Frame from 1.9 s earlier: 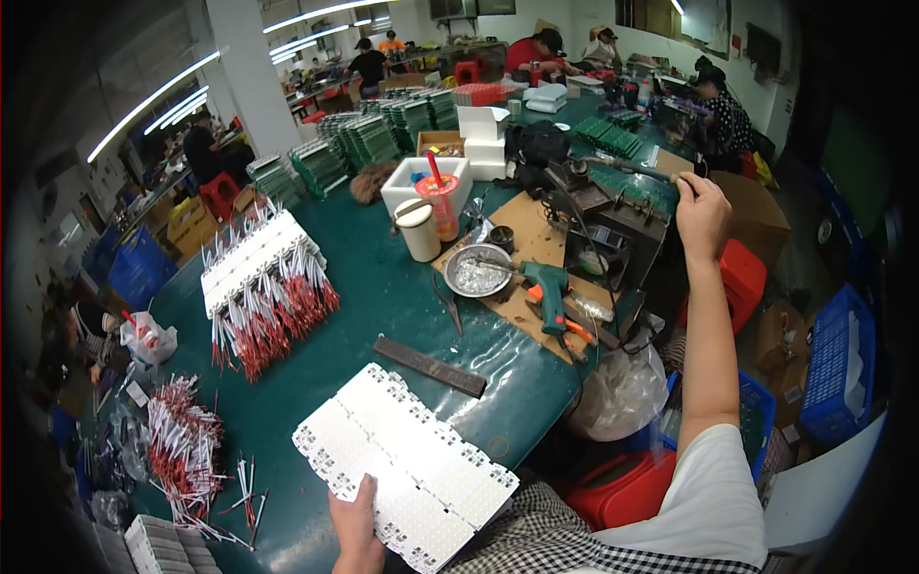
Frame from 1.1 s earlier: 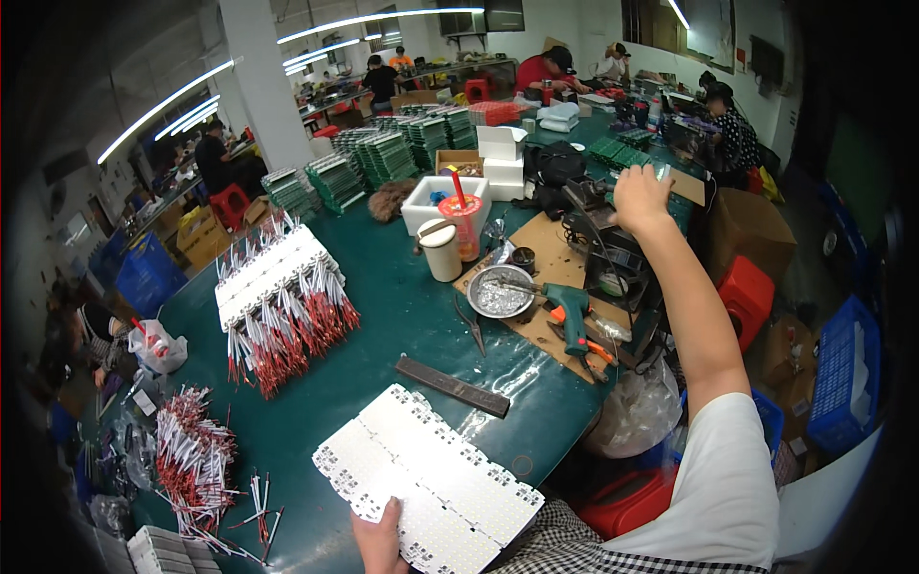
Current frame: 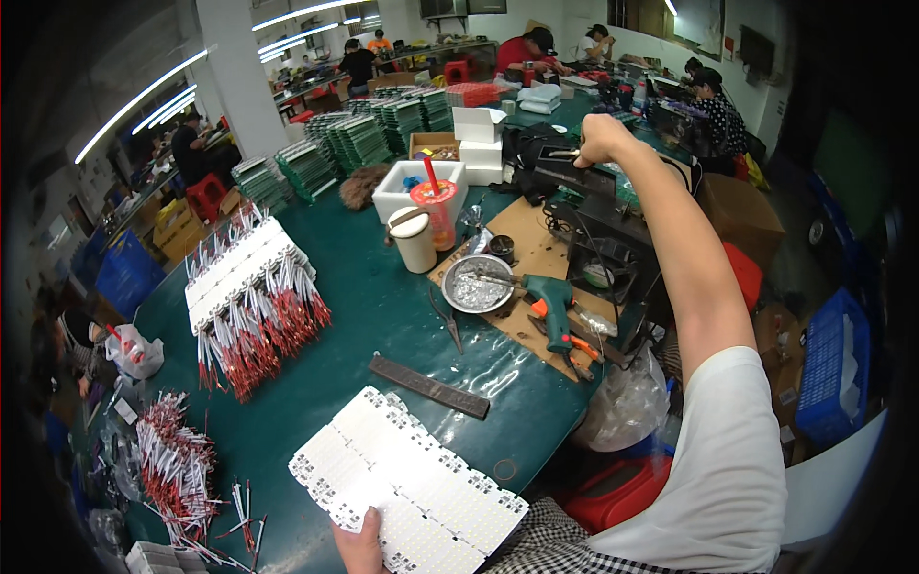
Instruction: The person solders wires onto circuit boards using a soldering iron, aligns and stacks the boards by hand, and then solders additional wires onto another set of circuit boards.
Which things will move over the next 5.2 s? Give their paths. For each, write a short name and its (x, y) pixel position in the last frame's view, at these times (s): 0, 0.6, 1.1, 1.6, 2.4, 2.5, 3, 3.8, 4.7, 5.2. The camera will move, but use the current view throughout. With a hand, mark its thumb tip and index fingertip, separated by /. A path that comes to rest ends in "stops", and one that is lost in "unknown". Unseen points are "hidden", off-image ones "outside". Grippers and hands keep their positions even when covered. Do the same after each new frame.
stack of white LED circuit boards: (408, 481) (411, 482) (369, 444) (371, 461) (365, 488) (362, 487) (366, 488) (356, 493) stops
black soldering iron: (570, 154) (576, 176) (599, 183) (599, 183) (599, 183) hidden hidden hidden hidden hidden
left hand: (375, 510)/(354, 493) (376, 513)/(354, 494) (366, 491)/(316, 469) (387, 521)/(348, 502) (337, 488)/(344, 489) (341, 489)/(354, 490) (284, 494)/(283, 508) (400, 553)/(351, 528) (383, 555)/(347, 530) (380, 555)/(347, 530)
right hand: (580, 168)/(592, 148) (589, 187)/(605, 166) (452, 443)/(450, 361) (424, 496)/(411, 435) (392, 486)/(388, 421) (395, 528)/(368, 473) (395, 530)/(374, 479) (360, 543)/(326, 499) unknown

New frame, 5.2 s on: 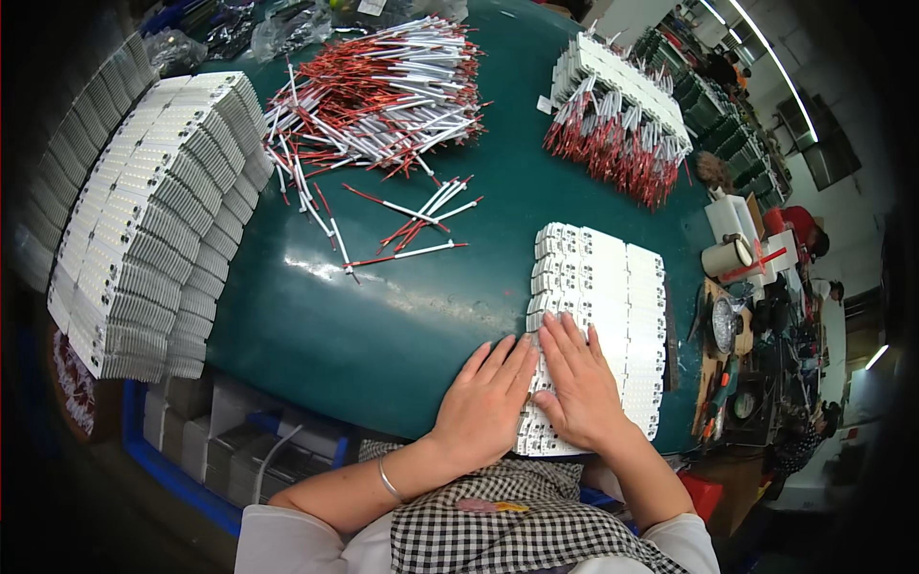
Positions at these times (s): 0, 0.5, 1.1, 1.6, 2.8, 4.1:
left hand: (520, 399)/(531, 351) (517, 403)/(529, 352) (522, 399)/(531, 347) (519, 401)/(537, 351) (519, 399)/(531, 346) (535, 465)/(555, 400)
right hand: (528, 400)/(547, 332) (524, 404)/(543, 335) (528, 413)/(544, 338) (537, 397)/(560, 323) (524, 402)/(541, 333) (531, 273)/(561, 220)

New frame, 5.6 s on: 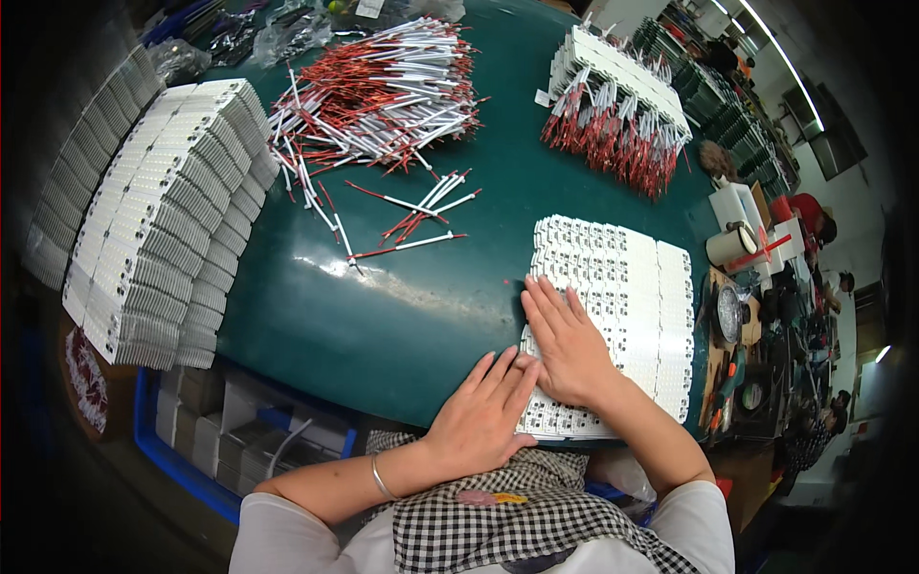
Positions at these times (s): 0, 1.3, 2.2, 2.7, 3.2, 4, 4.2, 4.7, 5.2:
stack of white LED circuit boards: (610, 324) (613, 327) (615, 329) (619, 338) (621, 330) (628, 332) (618, 332) (619, 336) (606, 332)
left hand: (532, 440)/(530, 362) (527, 440)/(533, 362) (527, 442)/(528, 365) (505, 438)/(525, 371) (506, 423)/(540, 361) (639, 245)/(641, 213) (645, 271)/(638, 226) (636, 272)/(641, 230) (633, 271)/(659, 242)
right hand: (521, 357)/(530, 296) (532, 373)/(543, 308) (524, 383)/(533, 320) (524, 379)/(535, 322) (527, 366)/(541, 313) (603, 447)/(655, 398) (607, 438)/(668, 405) (618, 443)/(660, 414) (692, 422)/(712, 415)

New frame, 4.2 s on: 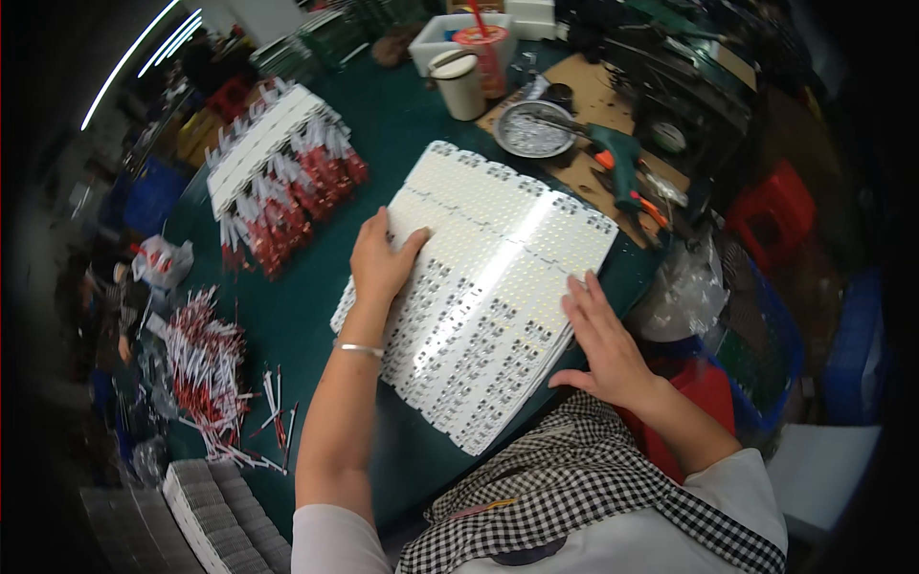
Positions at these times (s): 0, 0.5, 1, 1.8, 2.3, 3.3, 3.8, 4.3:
green soldering gun: (613, 149) (613, 149) (613, 149) (743, 143) (641, 178) (496, 231) (489, 223) hidden
dark flat metal bar: hidden hidden hidden (631, 161) (609, 166) (456, 224) (466, 249) (480, 241)
left hand: (422, 231)/(382, 210) (419, 241)/(384, 212) (401, 259)/(381, 219) (504, 347)/(472, 291) (501, 347)/(471, 294) (513, 363)/(482, 304) (517, 368)/(481, 312) (312, 416)/(271, 405)
right hand: (554, 381)/(565, 299) (565, 378)/(565, 318) (623, 266)/(635, 230) (729, 215)/(710, 169) (657, 225)/(657, 165) (528, 271)/(528, 205) (529, 257)/(522, 199) (737, 101)/(705, 71)

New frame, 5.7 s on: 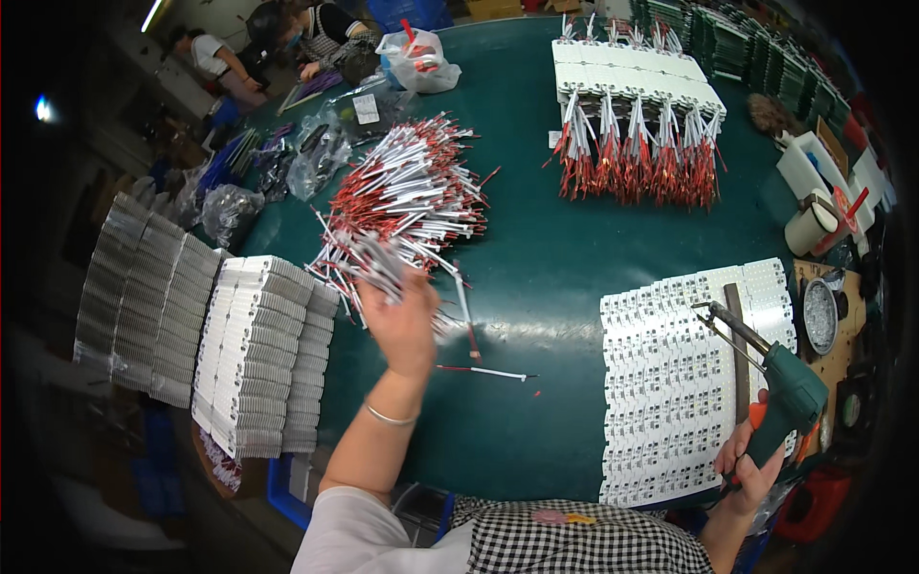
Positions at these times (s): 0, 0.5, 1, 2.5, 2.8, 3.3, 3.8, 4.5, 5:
green soldering gun: (787, 390) (786, 402) (796, 410) (730, 378) (712, 380) (735, 369) (740, 391) (705, 412) (737, 388)
small bunch of red and white wires: (385, 268) (459, 307) (552, 347) (564, 331) (562, 329) stops
left hand: (416, 270)/(400, 250) (476, 291)/(470, 277) (557, 342)/(591, 322) (567, 335)/(596, 314) (565, 335)/(594, 314) (574, 330)/(591, 316) stops
right hand: (744, 456)/(762, 390) (746, 469)/(758, 398) (772, 460)/(772, 398) (680, 421)/(691, 395) (670, 421)/(681, 394) (685, 404)/(698, 384) (696, 425)/(704, 403) (652, 454)/(665, 425) (680, 424)/(692, 408)

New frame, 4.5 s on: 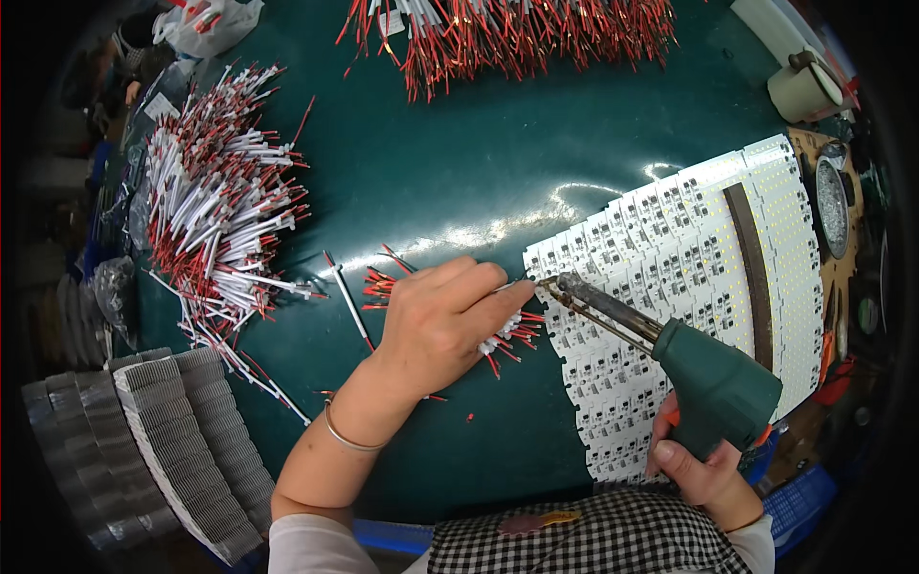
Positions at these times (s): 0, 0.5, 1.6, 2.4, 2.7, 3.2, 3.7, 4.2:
green soldering gun: (715, 380) (763, 362) (843, 358) hidden (773, 338) (751, 352) (731, 358) (724, 362)
small bunch of red and white wires: (467, 313) (466, 315) (483, 324) (482, 282) (474, 298) (482, 319) stops
left hand: (497, 306)/(520, 287) (500, 308)/(520, 288) (505, 311)/(525, 286) (504, 269)/(521, 251) (474, 290)/(520, 253) (516, 296)/(534, 273) stops
right hand: (650, 452)/(662, 401) (687, 440)/(698, 379) (794, 428)/(795, 341) (856, 422)/(866, 345) (725, 423)/(725, 344) (696, 436)/(701, 364) (666, 445)/(688, 368) (664, 442)/(680, 377)

